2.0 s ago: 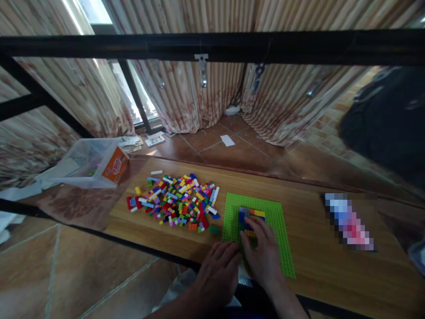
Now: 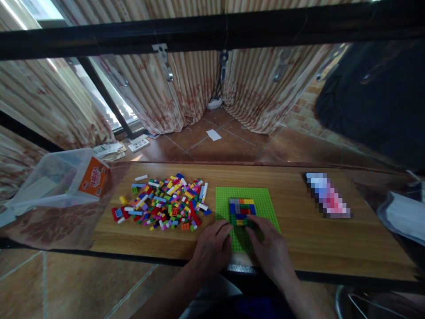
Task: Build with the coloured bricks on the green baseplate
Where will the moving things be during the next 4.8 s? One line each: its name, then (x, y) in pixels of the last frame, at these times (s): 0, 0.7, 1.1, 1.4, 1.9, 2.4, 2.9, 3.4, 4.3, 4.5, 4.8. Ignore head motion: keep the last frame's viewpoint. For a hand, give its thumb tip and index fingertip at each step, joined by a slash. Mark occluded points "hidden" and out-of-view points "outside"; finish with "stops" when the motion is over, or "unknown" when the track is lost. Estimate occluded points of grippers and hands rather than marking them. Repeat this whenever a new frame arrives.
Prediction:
dark green brick: (251, 225) (226, 223) (226, 224) (226, 222) (227, 211) (232, 204) stops
left hand: (229, 237)/(234, 227) (222, 231)/(223, 216) (222, 233)/(225, 216) (226, 231)/(228, 214) (227, 218)/(229, 203) (232, 209)/(235, 194) (233, 208)/(235, 194) (235, 209)/(235, 195) (233, 209)/(235, 205) stops
right hand: (249, 228)/(247, 218) (229, 228)/(225, 218) (236, 224)/(231, 217) (254, 211)/(254, 201) (249, 211)/(248, 201) stops

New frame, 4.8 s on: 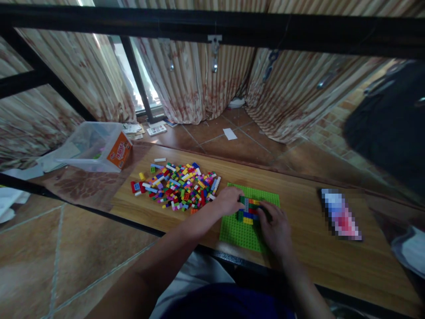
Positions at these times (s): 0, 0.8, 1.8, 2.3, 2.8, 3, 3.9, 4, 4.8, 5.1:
white brick: (212, 197) (212, 197) (212, 197) (212, 197) (212, 197) (213, 199) (257, 202) (254, 199) (248, 199) (246, 198)
left hand: (242, 207)/(243, 204) (242, 207)/(243, 203) (228, 230)/(231, 211) (224, 232)/(230, 219) (210, 234)/(217, 229) (208, 231)/(215, 226) (210, 228)/(215, 222) (210, 227)/(216, 222) (227, 214)/(232, 209) (243, 195)/(246, 195)
right hand: (259, 210)/(258, 203) (247, 199)/(245, 202) (239, 206)/(237, 195) (239, 205)/(239, 193) (216, 202)/(217, 196) (214, 201)/(212, 198) (258, 204)/(256, 202) (256, 200)/(252, 199) (249, 199)/(243, 200) (249, 199)/(243, 201)

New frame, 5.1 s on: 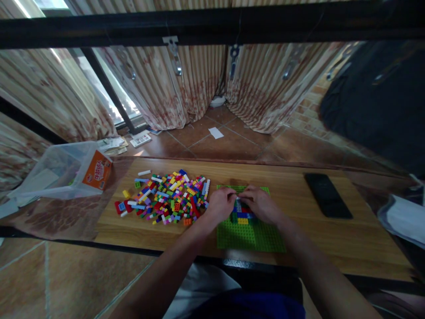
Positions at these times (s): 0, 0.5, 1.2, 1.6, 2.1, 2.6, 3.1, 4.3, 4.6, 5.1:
white brick: (208, 184) (208, 184) (208, 184) (208, 184) hidden hidden hidden (223, 211) (233, 218) (238, 220)
light blue brick: hidden hidden hidden hidden hidden hidden hidden (231, 218) (241, 224) (246, 224)
left hand: (234, 195)/(238, 194) (235, 196)/(238, 200) (236, 193)/(236, 202) (236, 196)/(238, 202) (211, 185)/(208, 184) (207, 182)/(204, 180) (209, 188)/(208, 190) (221, 207)/(221, 206) (231, 215)/(231, 217) (235, 220)/(235, 222)
right hand: (241, 197)/(235, 201) (241, 199)/(234, 200) (245, 192)/(240, 189) (242, 195)/(239, 195) (245, 195)/(241, 194) (245, 195)/(241, 194) (247, 194)/(242, 193) (230, 222)/(222, 214) (240, 229)/(231, 224) (242, 230)/(237, 229)

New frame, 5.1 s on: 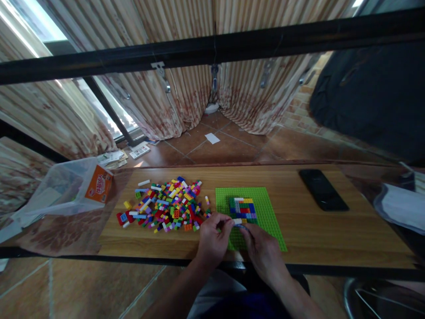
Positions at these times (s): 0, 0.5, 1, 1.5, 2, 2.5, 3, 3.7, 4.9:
white brick: (237, 222) (222, 211) (227, 216) (226, 218) (225, 222) (224, 227) (223, 233) (199, 241) (207, 223)
light blue brick: (244, 224) (261, 209) (253, 204) (239, 201) stops
small dark blue brick: hidden hidden hidden hidden hidden hidden hidden (213, 225) (255, 201)
left hand: (233, 222)/(233, 224) (217, 212)/(220, 214) (221, 219)/(225, 217) (220, 221)/(224, 219) (232, 222)/(234, 203) (238, 224)/(239, 203) (216, 233)/(225, 224) (195, 244)/(199, 246) (201, 228)/(203, 223)
right hand: (241, 231)/(237, 231) (265, 215)/(261, 210) (258, 206)/(255, 205) (245, 201)/(243, 201) (244, 200)/(244, 200) (243, 200)/(244, 201) (265, 200)/(265, 199) (211, 228)/(214, 221) (257, 204)/(255, 199)

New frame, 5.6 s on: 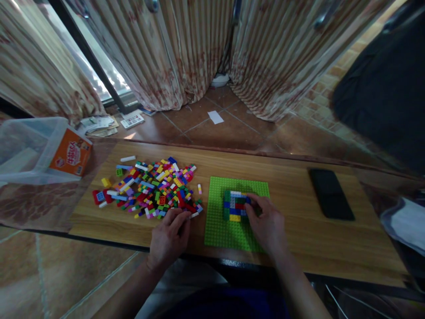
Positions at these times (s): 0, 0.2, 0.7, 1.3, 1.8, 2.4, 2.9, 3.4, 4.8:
white brick: (195, 214) (195, 215) (195, 215) (195, 215) (195, 214) (195, 214) (196, 215) (195, 224) (247, 203)
right hand: (248, 204)/(246, 197) (248, 205)/(246, 198) (245, 206)/(243, 198) (249, 193)/(243, 192) (247, 192)/(241, 194) (244, 190)/(241, 195) (271, 181)/(263, 184) (200, 228)/(197, 219) (245, 211)/(249, 206)

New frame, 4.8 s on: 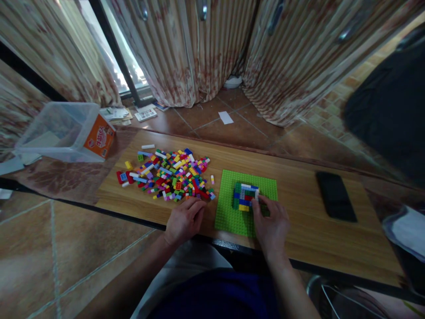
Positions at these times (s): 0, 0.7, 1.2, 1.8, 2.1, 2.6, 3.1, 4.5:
red brick: hidden hidden hidden hidden hidden (204, 197) (204, 197) (231, 194)
right hand: (254, 201)/(257, 198) (262, 186)/(260, 186) (257, 185)/(257, 188) (265, 194)/(263, 191) (256, 203)/(258, 196) (254, 202)/(257, 195) (225, 205)/(224, 197) (232, 201)/(228, 192)

